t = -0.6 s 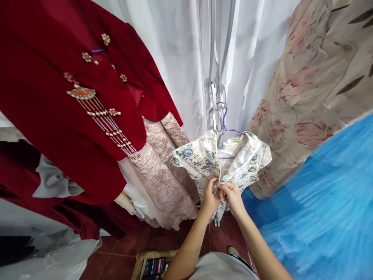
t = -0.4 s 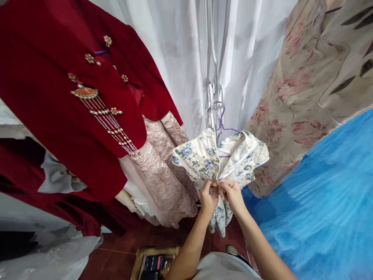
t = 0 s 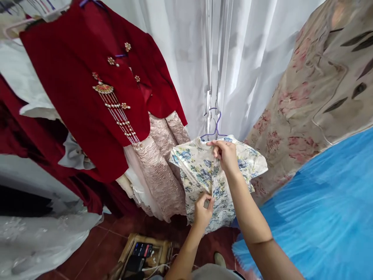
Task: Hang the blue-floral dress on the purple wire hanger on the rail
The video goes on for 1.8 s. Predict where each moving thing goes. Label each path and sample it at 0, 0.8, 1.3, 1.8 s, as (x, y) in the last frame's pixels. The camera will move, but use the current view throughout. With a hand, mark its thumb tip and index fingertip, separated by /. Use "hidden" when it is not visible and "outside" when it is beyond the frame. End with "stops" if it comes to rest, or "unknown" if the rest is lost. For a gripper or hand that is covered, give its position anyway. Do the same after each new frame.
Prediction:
blue-floral white dress: (214, 177) (219, 168) (208, 176) (199, 208)
left hand: (212, 199)/(213, 203) (188, 133)/(189, 135) (167, 156)/(169, 157) (209, 185)/(211, 189)
right hand: (213, 143)/(209, 150) (209, 167)/(207, 173) (203, 179)/(201, 185) (201, 190)/(207, 202)

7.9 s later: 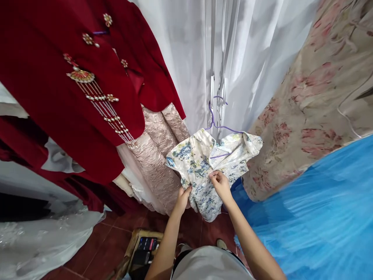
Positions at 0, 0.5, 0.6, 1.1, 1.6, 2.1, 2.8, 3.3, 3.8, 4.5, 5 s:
blue-floral white dress: (210, 171) (205, 168) (205, 166) (212, 173) (222, 179) (204, 167) (226, 173) (234, 229) (242, 226) (208, 178) (198, 175)
left hand: (193, 185)/(192, 183) (207, 188)/(207, 184) (209, 187)/(210, 186) (211, 193)/(211, 196) (217, 143)/(218, 146) (156, 134)/(156, 140) (189, 185)/(190, 188) (238, 205)/(239, 215) (209, 229)/(212, 222) (168, 161)/(176, 156) (172, 139)/(176, 137)
right hand: (209, 175)/(211, 177) (205, 186)/(205, 191) (205, 186)/(205, 192) (216, 139)/(214, 145) (220, 149)/(221, 154) (207, 180)/(208, 185) (193, 189)/(188, 177) (233, 238)/(244, 233) (275, 199)/(268, 197) (240, 165)/(240, 146) (232, 167)/(226, 160)

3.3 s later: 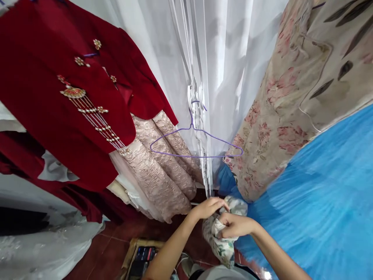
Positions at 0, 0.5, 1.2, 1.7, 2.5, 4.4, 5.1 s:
blue-floral white dress: (221, 229) (229, 226) (195, 180) (185, 178) (210, 179) (173, 199) (193, 175)
left hand: (225, 206)/(228, 216) (199, 232)/(202, 225) (157, 166)/(165, 160) (159, 144)/(163, 143) (176, 144)/(176, 146) unknown
right hand: (218, 239)/(230, 233) (259, 197)/(254, 196) (226, 166)/(225, 148) (218, 168)/(213, 162) (251, 160)/(253, 140) (164, 248)/(159, 195) (220, 224)/(213, 210)

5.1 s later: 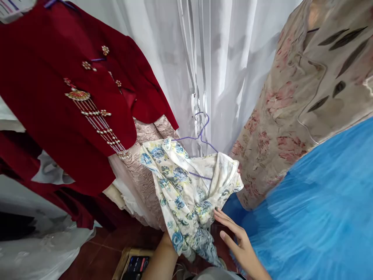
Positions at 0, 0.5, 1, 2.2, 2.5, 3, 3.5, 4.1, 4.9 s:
blue-floral white dress: (193, 181) (199, 173) (200, 172) (198, 177) (197, 174) (195, 175) (194, 213) (244, 213) (197, 175)
right hand: (220, 232)/(213, 217) (200, 180)/(204, 182) (192, 189)/(195, 196) (203, 156)/(206, 162) (197, 159)/(199, 164) (184, 182)/(188, 188) (197, 210)/(196, 204) (253, 171)/(253, 176) (221, 150)/(225, 157)

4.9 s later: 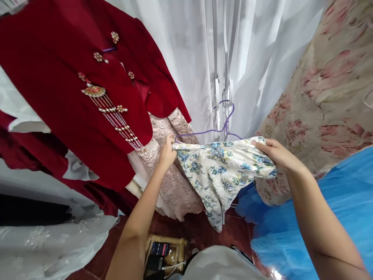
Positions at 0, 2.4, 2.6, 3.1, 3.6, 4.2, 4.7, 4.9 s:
blue-floral white dress: (220, 171) (217, 174) (219, 170) (215, 172) (214, 180) (225, 177) (220, 187) (216, 187)
left hand: (173, 151)/(177, 138) (196, 181)/(208, 182) (200, 190)/(206, 186) (201, 194)/(203, 191) (185, 197)/(180, 195) (222, 206)/(222, 211) (220, 221)/(219, 226) (220, 220)/(220, 223)
right hand: (251, 143)/(253, 151) (225, 196)/(224, 189) (214, 181)/(217, 181) (212, 180)/(215, 182) (220, 198)/(227, 204) (222, 201)/(225, 210) (220, 155)/(223, 164) (222, 150)/(223, 157)

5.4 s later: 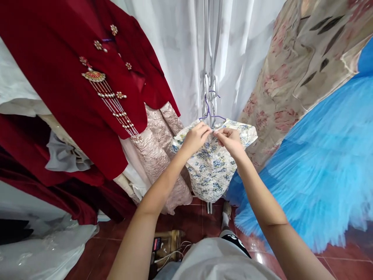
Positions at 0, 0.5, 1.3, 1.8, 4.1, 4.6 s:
blue-floral white dress: (211, 162) (205, 149) (215, 179) (225, 173) hidden (208, 153)
purple wire hanger: (210, 117) (210, 117) (210, 117) (210, 117) hidden (211, 125)
left hand: (211, 131)/(213, 131) (168, 117)/(169, 120) (215, 165)/(219, 168) (198, 172)/(193, 180) unknown
right hand: (213, 132)/(216, 139) (206, 155)/(211, 160) (214, 174)/(206, 181) (246, 147)/(249, 149) (228, 186)/(224, 186) (207, 167)/(210, 169)

